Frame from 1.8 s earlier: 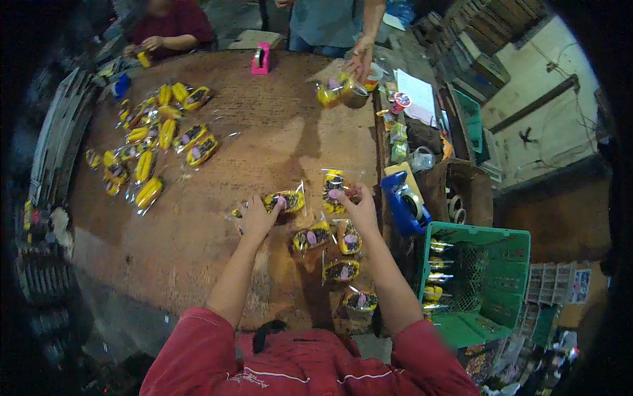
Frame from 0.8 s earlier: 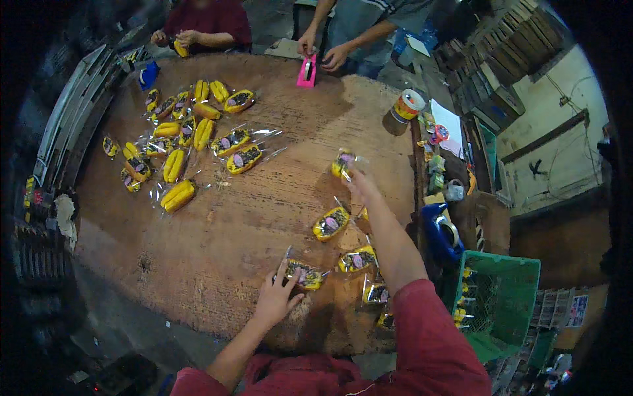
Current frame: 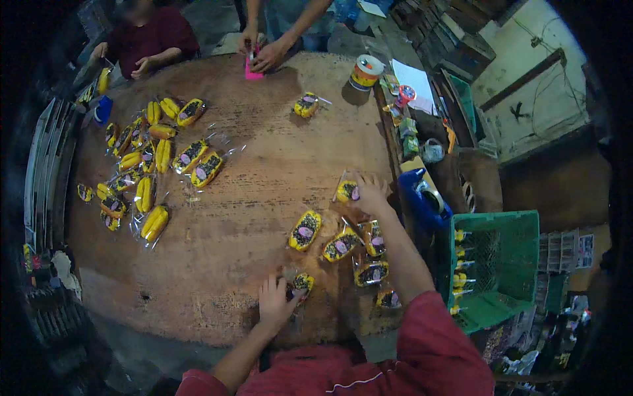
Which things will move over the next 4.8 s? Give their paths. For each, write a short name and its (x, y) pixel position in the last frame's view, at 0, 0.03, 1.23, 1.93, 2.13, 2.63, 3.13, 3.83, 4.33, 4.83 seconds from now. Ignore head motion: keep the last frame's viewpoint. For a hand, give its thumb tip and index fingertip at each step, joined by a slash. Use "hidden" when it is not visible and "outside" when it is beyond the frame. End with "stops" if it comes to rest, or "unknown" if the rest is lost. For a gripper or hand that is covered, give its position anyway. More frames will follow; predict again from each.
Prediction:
wrapped yellow bun: (302, 285) (301, 287) (244, 314) (271, 329) (292, 295) (295, 275) (295, 247) (307, 288) (343, 287) (386, 273)
wrapped yellow bun: (305, 230) (305, 230) (305, 230) (305, 230) (308, 250) (316, 292) (302, 261) hidden hidden hidden
wrapped yellow bun: (347, 190) (347, 190) (385, 232) stops
wrapped yellow bun: (340, 245) (340, 245) (340, 245) (335, 285) (338, 304) (339, 310) (393, 303) (394, 296) (378, 301) (382, 308)
wrapped yellow bun: (372, 273) (372, 273) (366, 274) (353, 286) (344, 313) (340, 326) (393, 297) (383, 306) (371, 317) (369, 322)
wrapped yellow bun: (390, 298) (390, 298) (390, 298) (390, 298) (390, 298) (390, 298) (395, 293) (403, 286) (389, 292) (393, 294)
left hand: (304, 289)/(288, 275) (304, 284)/(287, 270) (246, 318)/(242, 295) (272, 334)/(263, 328) (289, 301)/(288, 299) (304, 282)/(278, 272) (296, 247)/(272, 246) (306, 299)/(291, 272) (344, 294)/(328, 276) (382, 275)/(375, 267)
right hand: (347, 198)/(357, 174) (349, 200)/(358, 174) (368, 299)/(370, 272) (350, 299)/(340, 279) (353, 317)/(345, 306) (351, 326)/(347, 318) (395, 305)/(397, 296) (377, 320)/(388, 299) (367, 329)/(373, 309) (369, 334)/(376, 313)

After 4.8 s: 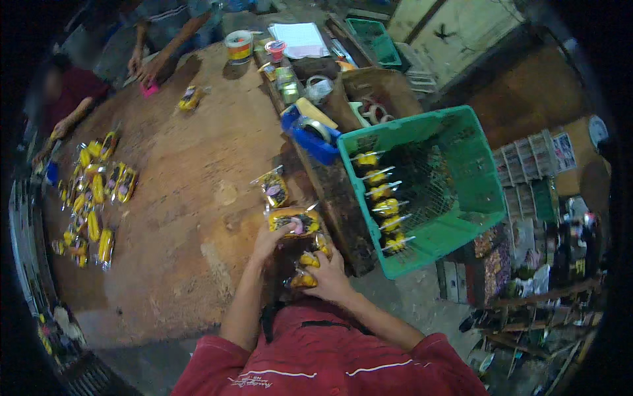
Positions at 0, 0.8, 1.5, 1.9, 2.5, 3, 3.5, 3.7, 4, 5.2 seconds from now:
wrapped yellow bun: (294, 222) (428, 178) (407, 174) (406, 179) (404, 187) (404, 187) (404, 187) hidden hidden hidden
wrapped yellow bun: hidden hidden hidden hidden (394, 168) (395, 170) (409, 170) hidden hidden hidden
wrapped yellow bun: (274, 188) (274, 188) (274, 188) (274, 188) (274, 188) (274, 188) (274, 188) (274, 188) (248, 175) (253, 193)
wrapped yellow bun: (310, 260) (474, 233) (400, 218) (406, 218) (416, 218) (416, 218) (416, 218) hidden hidden hidden
wrapped yellow bun: hidden hidden (386, 153) (388, 155) (392, 155) (396, 155) (406, 154) hidden hidden hidden
wrapped yellow bun: (302, 279) (488, 253) (411, 232) (416, 231) (423, 231) (423, 231) (423, 231) hidden hidden hidden
wrapped yellow bun: (320, 244) (464, 208) (391, 204) (401, 207) (408, 204) (408, 204) (408, 204) hidden hidden hidden
left hand: (291, 226)/(289, 220) (415, 192)/(411, 160) (397, 189)/(388, 165) (396, 193)/(389, 166) (389, 158)/(380, 146) (392, 162)/(391, 150) (359, 202)/(345, 189) (261, 241)/(253, 235) (200, 223)/(197, 220) (209, 183)/(193, 183)
right hand: (306, 292)/(304, 268) (488, 264)/(477, 244) (413, 229)/(405, 220) (418, 241)/(409, 231) (419, 157)/(397, 163) (418, 158)/(392, 168) (414, 155)/(410, 154) (293, 198)/(289, 184) (245, 189)/(244, 164) (150, 150)/(141, 141)

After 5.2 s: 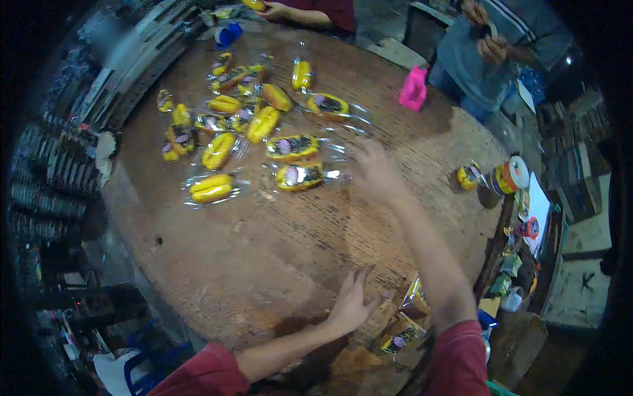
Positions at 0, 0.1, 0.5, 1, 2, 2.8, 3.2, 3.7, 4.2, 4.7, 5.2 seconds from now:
wrapped yellow bun: (293, 148) (293, 148) (300, 202) (311, 222) stops
wrapped yellow bun: (300, 176) (300, 176) (263, 254) (247, 249) stops
large blue tape dispenser: (485, 332) (485, 332) (485, 332) (485, 332) (485, 332) (485, 332) (485, 332) (485, 332) (485, 332) (472, 343) (309, 361)
thin metal rod: hidden hidden hidden hidden hidden hidden hidden outside hidden outside (335, 349)
left hand: (383, 294)/(367, 266) (347, 294)/(329, 267) (270, 275)/(250, 232) (234, 247)/(229, 231) (317, 368)/(304, 360) (358, 371)/(353, 354) outside (269, 366)/(296, 371) (432, 341)/(447, 305) (450, 338)/(473, 315) (293, 367)/(264, 347)
right hand: (361, 170)/(360, 148) (337, 177)/(335, 158) (281, 261)/(273, 244) (276, 292)/(297, 272) (515, 325)/(511, 327) (556, 343)/(555, 344) outside outside unknown

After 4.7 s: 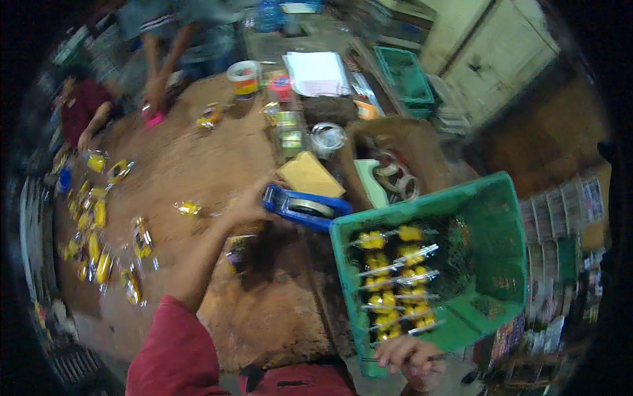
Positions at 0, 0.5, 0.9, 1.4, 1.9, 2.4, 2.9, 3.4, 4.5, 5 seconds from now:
wrapped yellow bun: (142, 238) (142, 238) (142, 238) (161, 226) (111, 346) (155, 368) (126, 360) (142, 352) (142, 345) (119, 322)
large blue tape dispenser: (306, 207) (137, 293) (107, 321) (128, 319) (107, 326) stops
thin metal rod: (204, 327) (178, 294) (168, 279) (193, 238) (121, 289) (134, 316) (148, 339) (162, 358) (149, 315) (144, 310)
left hand: (283, 222)/(285, 188) (156, 320)/(129, 312) (119, 333)/(111, 340) (137, 335)/(125, 336) (138, 348)/(116, 321) (152, 342)/(163, 343) (129, 336)/(144, 340) (134, 325)/(148, 322) (133, 320)/(142, 317) (108, 301)/(116, 298)
right hand: (421, 367)/(408, 370) outside (161, 283)/(169, 284) (188, 242)/(198, 241) (128, 331)/(126, 321) (155, 339)/(166, 338) (140, 334)/(147, 337) (160, 370)/(167, 361) (157, 331)/(163, 332) (165, 328)/(160, 320)

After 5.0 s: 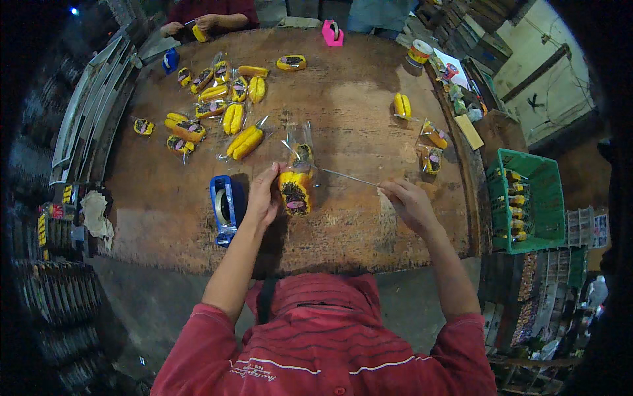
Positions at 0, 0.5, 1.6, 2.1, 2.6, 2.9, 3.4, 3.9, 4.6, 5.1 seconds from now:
wrapped yellow bun: (295, 191) (297, 193) (314, 219) (317, 218) (317, 219) (320, 210) (340, 179) (382, 39) (373, 10) (314, 148)
thin metal rod: (354, 178) (356, 184) (329, 182) (328, 179) (330, 180) (337, 187) (351, 124) (390, 31) (383, 52) (310, 85)
left hand: (273, 166)/(286, 166) (274, 167)/(286, 167) (300, 184)/(303, 177) (292, 178)/(296, 176) (295, 174)/(297, 175) (297, 176)/(289, 189) (302, 112)/(286, 135) (329, 9)/(310, 41) (312, 29)/(303, 51) (231, 115)/(231, 118)
right hand: (388, 195)/(383, 187) (391, 199)/(388, 191) (357, 191)/(354, 185) (356, 187)/(353, 179) (354, 186)/(353, 178) (364, 196)/(363, 194) (395, 132)/(398, 140) (455, 46)/(454, 67) (444, 83)/(440, 66) (385, 90)/(385, 76)

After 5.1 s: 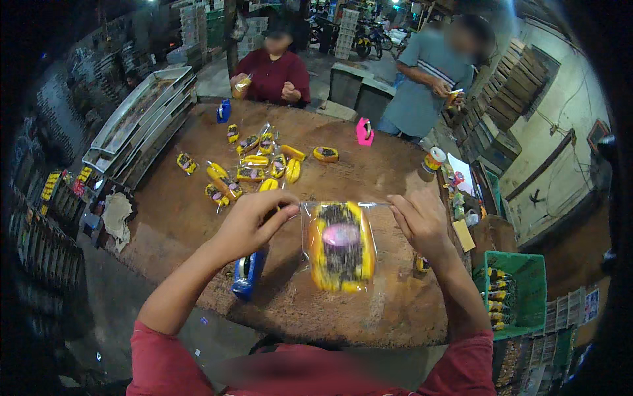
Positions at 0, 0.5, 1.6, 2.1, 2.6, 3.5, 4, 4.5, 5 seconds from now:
wrapped yellow bun: (339, 246) (257, 247) (224, 324) (190, 326) (178, 312) (214, 339) (215, 338) (205, 337) (181, 318)
thin metal rod: (346, 203) (264, 216) (235, 311) (194, 308) (194, 296) (233, 327) (233, 337) (224, 328) (198, 306)
left hand: (293, 210)/(289, 210) (226, 216)/(227, 210) (201, 317)/(202, 315) (162, 321)/(167, 327) (156, 302)/(160, 308) (197, 326)/(200, 327) (194, 331)/(197, 337) (187, 322)/(192, 328) (163, 308)/(166, 316)
right hand: (393, 213)/(395, 203) (323, 226)/(312, 210) (263, 293)/(263, 293) (245, 280)/(243, 282) (265, 304)/(270, 295) (245, 334)/(238, 334) (220, 343)/(228, 325) (223, 327)/(230, 317) (265, 297)/(263, 295)

